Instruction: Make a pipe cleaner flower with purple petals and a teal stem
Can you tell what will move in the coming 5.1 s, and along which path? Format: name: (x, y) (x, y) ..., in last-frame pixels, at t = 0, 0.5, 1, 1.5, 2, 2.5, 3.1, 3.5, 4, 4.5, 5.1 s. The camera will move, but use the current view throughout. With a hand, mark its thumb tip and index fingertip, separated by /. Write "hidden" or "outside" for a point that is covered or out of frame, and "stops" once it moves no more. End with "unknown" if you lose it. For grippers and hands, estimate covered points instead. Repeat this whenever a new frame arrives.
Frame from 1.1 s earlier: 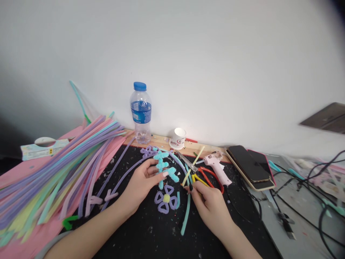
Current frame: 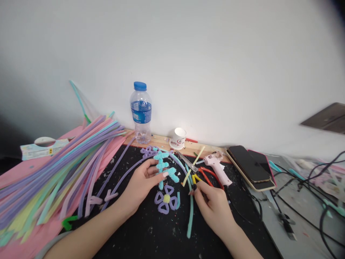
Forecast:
teal leafy pipe cleaner stem: (163, 167) (163, 167) (163, 167) (164, 167) (163, 167) (164, 167) (166, 170) (163, 165) (158, 161) (157, 159) (160, 161)
purple pipe cleaner flower with yellow center: (167, 199) (167, 199) (167, 199) (167, 199) (167, 199) (167, 199) (167, 199) (167, 199) (166, 198) (166, 194) (169, 188)
long teal pipe cleaner: (191, 195) (190, 195) (190, 195) (190, 195) (191, 195) (190, 195) (190, 195) (190, 195) (185, 214) stops
left hand: (167, 172)/(163, 163) (167, 172)/(163, 163) (167, 172)/(163, 164) (167, 172)/(163, 164) (167, 172)/(162, 164) (167, 172)/(162, 164) (169, 175)/(165, 166) (165, 171)/(162, 160) (162, 164)/(159, 155) (160, 161)/(157, 154) (163, 164)/(161, 158)
right hand: (196, 188)/(199, 203) (195, 190)/(200, 204) (196, 188)/(193, 199) (196, 187)/(193, 198) (196, 187)/(195, 200) (194, 189)/(197, 204) (198, 187)/(196, 196) (196, 187)/(193, 195) (173, 199)/(175, 194) (174, 198)/(172, 187) (175, 192)/(179, 181)

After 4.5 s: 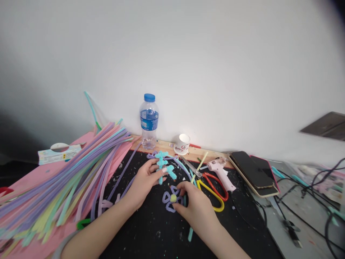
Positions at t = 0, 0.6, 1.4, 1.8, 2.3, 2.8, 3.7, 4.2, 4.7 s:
teal leafy pipe cleaner stem: (163, 165) (167, 167) (172, 171) (172, 172) (173, 172) (172, 171) (173, 173) stops
purple pipe cleaner flower with yellow center: (173, 199) (176, 193) (177, 191) (178, 193) (178, 196) stops
left hand: (167, 167)/(163, 159) (170, 169)/(168, 163) (176, 178)/(172, 169) (177, 179)/(173, 169) (176, 179)/(173, 169) (176, 177)/(171, 168) (177, 179)/(172, 169) (177, 179)/(173, 170) (178, 180)/(174, 171)
right hand: (180, 203)/(178, 192) (181, 197)/(185, 186) (179, 192)/(188, 186) (179, 194)/(181, 198) (180, 196)/(182, 198) (177, 198)/(181, 200) (178, 194)/(188, 191) (179, 195)/(189, 185) (178, 195)/(185, 188)

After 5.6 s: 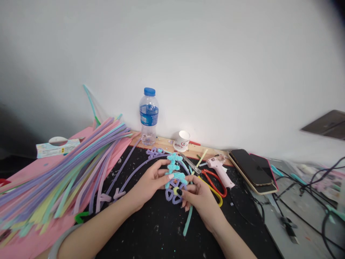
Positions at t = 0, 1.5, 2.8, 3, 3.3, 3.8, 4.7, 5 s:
teal leafy pipe cleaner stem: (174, 168) (167, 162) (181, 178) (180, 178) (180, 177) (180, 175) (172, 166) (174, 167)
purple pipe cleaner flower with yellow center: (176, 191) (178, 187) (184, 203) (184, 203) (184, 203) (184, 203) (178, 192) (177, 193)
left hand: (175, 173)/(173, 164) (170, 166)/(170, 158) (181, 188)/(180, 179) (181, 188)/(180, 179) (180, 188)/(180, 179) (179, 184)/(178, 177) (172, 171)/(170, 166) (173, 173)/(171, 168)
right hand: (178, 191)/(183, 182) (190, 185)/(189, 174) (185, 187)/(185, 197) (185, 187)/(186, 197) (184, 186)/(185, 193) (186, 187)/(184, 186) (184, 189)/(187, 185) (183, 189)/(196, 183)

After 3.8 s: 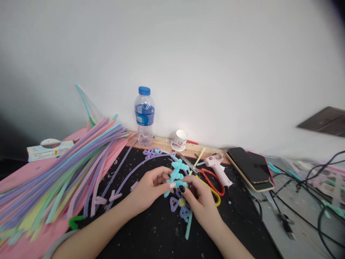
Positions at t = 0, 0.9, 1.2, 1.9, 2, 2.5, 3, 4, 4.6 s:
teal leafy pipe cleaner stem: (177, 175) (169, 166) stops
purple pipe cleaner flower with yellow center: (181, 203) (175, 192) (175, 193) (175, 191) (176, 191) (177, 191) stops
left hand: (176, 184)/(176, 177) (168, 171)/(167, 166) (170, 173)/(168, 168) (170, 172)/(168, 168) (170, 172)/(169, 168) (171, 172)/(172, 168) (171, 171)/(171, 174) (171, 172)/(173, 174) (171, 173)/(171, 180)
right hand: (183, 187)/(182, 185) (181, 189)/(184, 185) (181, 189)/(193, 182) (182, 187)/(188, 178) (182, 186)/(189, 177) (183, 186)/(189, 177) stops

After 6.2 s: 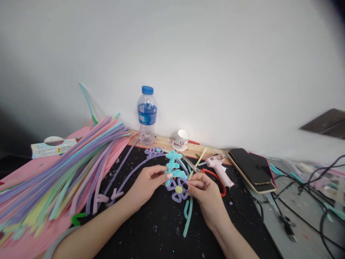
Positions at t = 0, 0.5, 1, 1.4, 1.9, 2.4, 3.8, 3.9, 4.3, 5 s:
teal leafy pipe cleaner stem: (174, 166) (172, 163) (170, 163) (170, 164) (171, 165) (165, 158) (179, 178) (179, 180) (178, 181) (180, 183)
purple pipe cleaner flower with yellow center: (178, 189) (178, 189) (175, 192) (179, 188) (179, 190) (178, 188) (180, 197) stops
left hand: (173, 175)/(173, 176) (171, 170)/(169, 171) (170, 169)/(169, 169) (170, 170)/(171, 171) (172, 172)/(171, 173) (167, 166)/(165, 164) (180, 188)/(179, 186) (180, 189)/(178, 188) (180, 189)/(176, 190) (181, 192)/(177, 193)
right hand: (185, 186)/(192, 182) (185, 185)/(191, 180) (182, 188)/(187, 180) (187, 184)/(192, 178) (187, 185)/(192, 178) (185, 185)/(189, 177) (184, 186)/(183, 193) (184, 186)/(185, 194) (184, 186)/(187, 196) (184, 188)/(188, 200)

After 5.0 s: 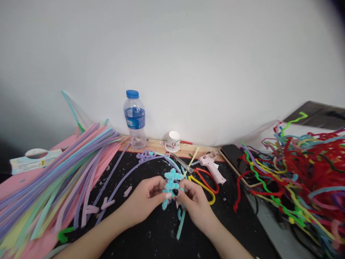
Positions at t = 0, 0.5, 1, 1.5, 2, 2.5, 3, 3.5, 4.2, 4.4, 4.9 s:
teal leafy pipe cleaner stem: (171, 185) (170, 182) (157, 162) (155, 160) (160, 165) (163, 167) (165, 169) (169, 173) (169, 171) (169, 173) (166, 172)
purple pipe cleaner flower with yellow center: (173, 201) (173, 201) (170, 191) (173, 191) (167, 192) (167, 195) (170, 194) (170, 197) (175, 195) stops
left hand: (173, 194)/(170, 195) (172, 190)/(168, 192) (158, 168)/(158, 167) (155, 167)/(154, 165) (160, 172)/(159, 171) (163, 174)/(161, 172) (165, 178)/(163, 177) (167, 183)/(166, 179) (170, 186)/(168, 180) (171, 191)/(169, 183) (169, 187)/(168, 181)
right hand: (175, 189)/(180, 200) (176, 186)/(180, 195) (176, 192)/(175, 183) (178, 185)/(181, 181) (175, 187)/(180, 183) (174, 189)/(185, 183) (177, 186)/(187, 179) (176, 186)/(183, 182) (178, 185)/(186, 178) (178, 185)/(186, 179) (179, 184)/(181, 183)

